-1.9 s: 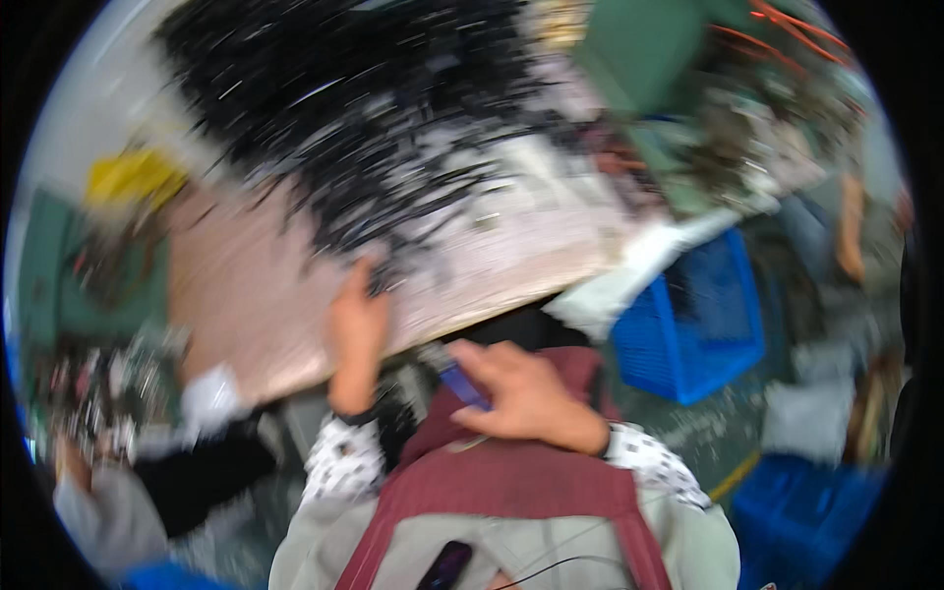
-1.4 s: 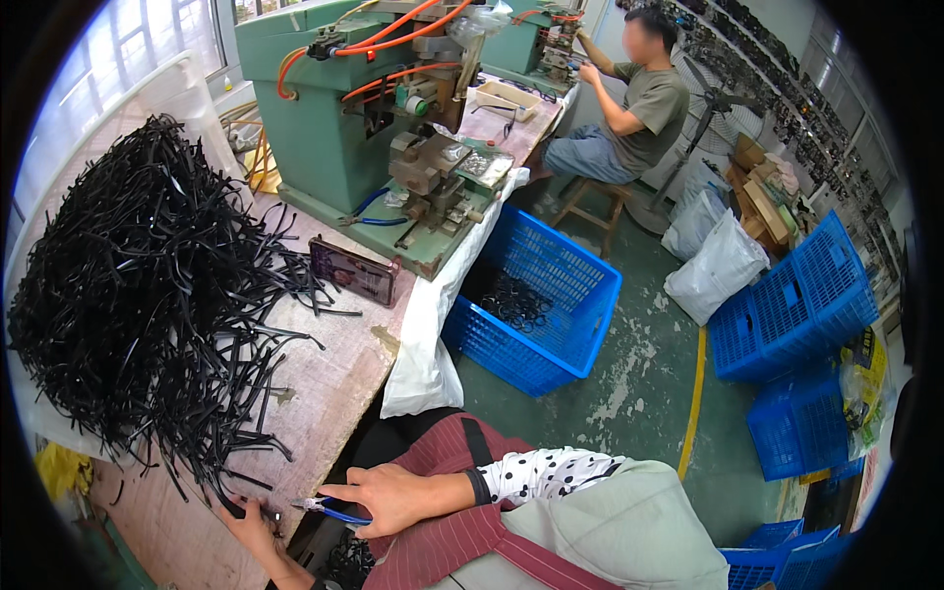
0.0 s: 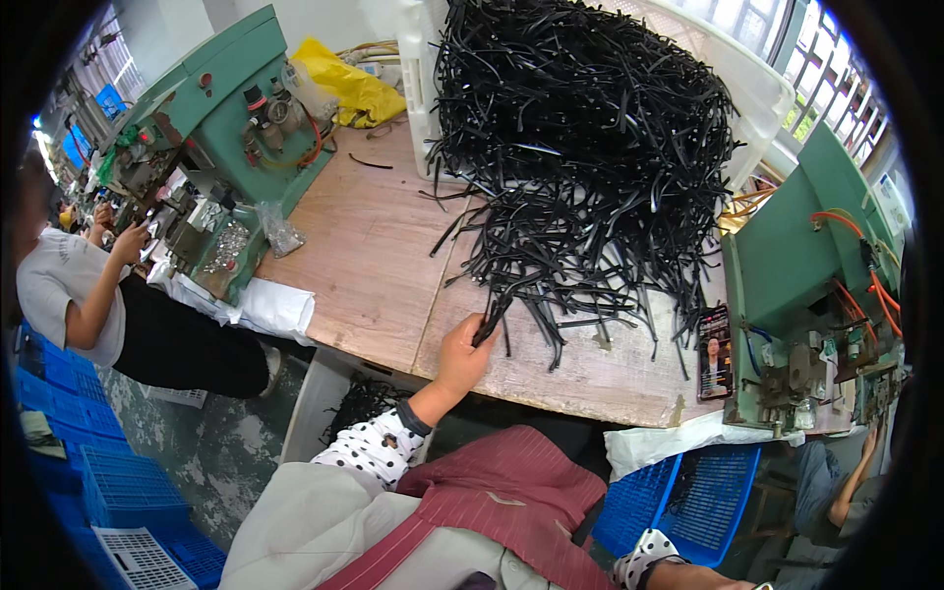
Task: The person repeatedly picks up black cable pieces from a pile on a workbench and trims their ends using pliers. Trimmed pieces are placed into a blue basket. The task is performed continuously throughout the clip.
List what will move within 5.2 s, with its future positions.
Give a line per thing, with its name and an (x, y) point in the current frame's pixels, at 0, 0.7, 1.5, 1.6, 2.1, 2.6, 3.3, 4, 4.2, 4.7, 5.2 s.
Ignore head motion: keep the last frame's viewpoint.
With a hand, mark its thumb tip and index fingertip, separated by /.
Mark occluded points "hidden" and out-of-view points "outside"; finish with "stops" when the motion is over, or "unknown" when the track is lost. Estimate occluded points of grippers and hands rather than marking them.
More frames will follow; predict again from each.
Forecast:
blue-handled cutting pliers: hidden (566, 456) (498, 429) (503, 429) (503, 428) (504, 428) (502, 428) (501, 428) (500, 428) (501, 429) (560, 433)
bunch of black plastic strips: (488, 323) (442, 310) (463, 319) (469, 319) (475, 325) (471, 327) (471, 328) (479, 331) (476, 329) (480, 335) (514, 331)
left hand: (496, 331)/(489, 326) (463, 311)/(467, 313) (486, 312)/(493, 321) (490, 315)/(496, 323) (498, 321)/(499, 330) (494, 324)/(494, 333) (494, 326)/(494, 336) (500, 327)/(503, 342) (498, 328)/(501, 341) (502, 332)/(503, 343) (529, 327)/(533, 349)

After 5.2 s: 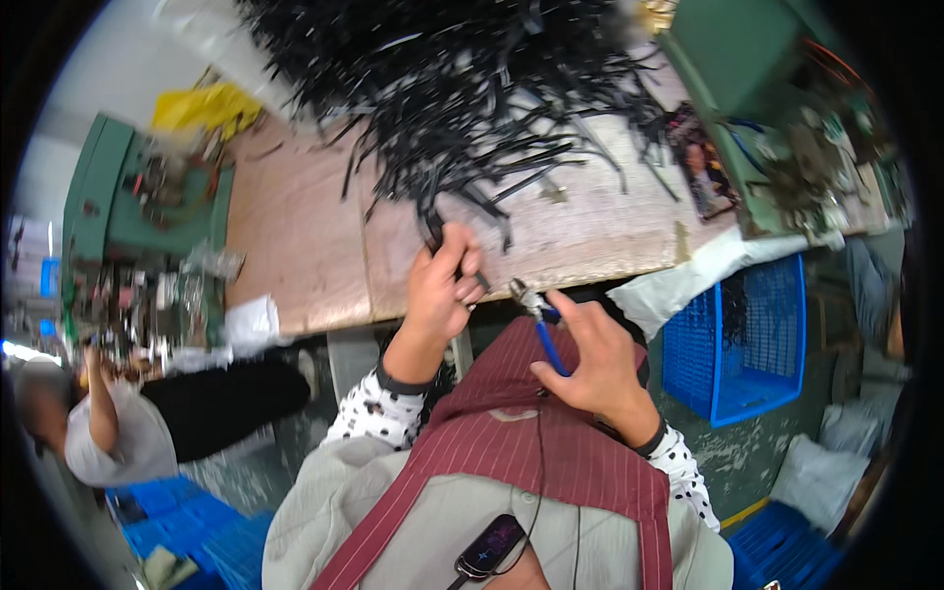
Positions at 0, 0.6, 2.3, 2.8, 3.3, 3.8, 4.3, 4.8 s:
blue-handled cutting pliers: (541, 320) (510, 334) (515, 339) (511, 334) (523, 309) (506, 328) (504, 320) (509, 316)
bunch of black plastic strips: (437, 233) (440, 241) (438, 137) (485, 189) (436, 202) (432, 229) (383, 285) (406, 250)
left hand: (450, 221)/(469, 241) (451, 229)/(468, 261) (435, 154)/(454, 125) (472, 193)/(484, 164) (455, 200)/(470, 210) (435, 214)/(455, 248) (390, 269)/(425, 270) (409, 225)/(437, 239)
right hand: (540, 365)/(554, 292) (534, 369)/(522, 299) (513, 384)/(527, 315) (507, 378)/(521, 311) (517, 362)/(535, 294) (527, 371)/(523, 293) (512, 378)/(515, 294) (513, 370)/(520, 295)

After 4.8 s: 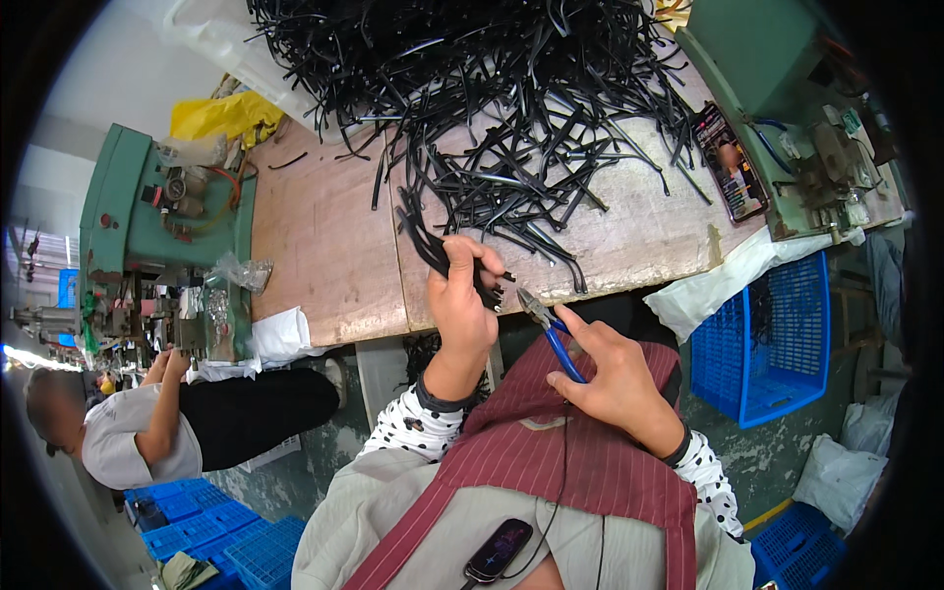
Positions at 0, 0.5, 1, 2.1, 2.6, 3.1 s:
blue-handled cutting pliers: (549, 326) (556, 336) (549, 337) (531, 344) (533, 352) (531, 345)
bunch of black plastic strips: (444, 261) (486, 163) (429, 248) (452, 264) (459, 267) (439, 345)
left hand: (447, 236)/(475, 249) (496, 168)/(475, 172) (452, 242)/(458, 243) (470, 247)/(486, 271) (472, 253)/(490, 280) (465, 319)/(474, 306)
right hand: (552, 380)/(560, 304) (554, 391)/(567, 314) (554, 390)/(563, 314) (553, 387)/(549, 313) (559, 387)/(545, 319) (541, 398)/(541, 319)

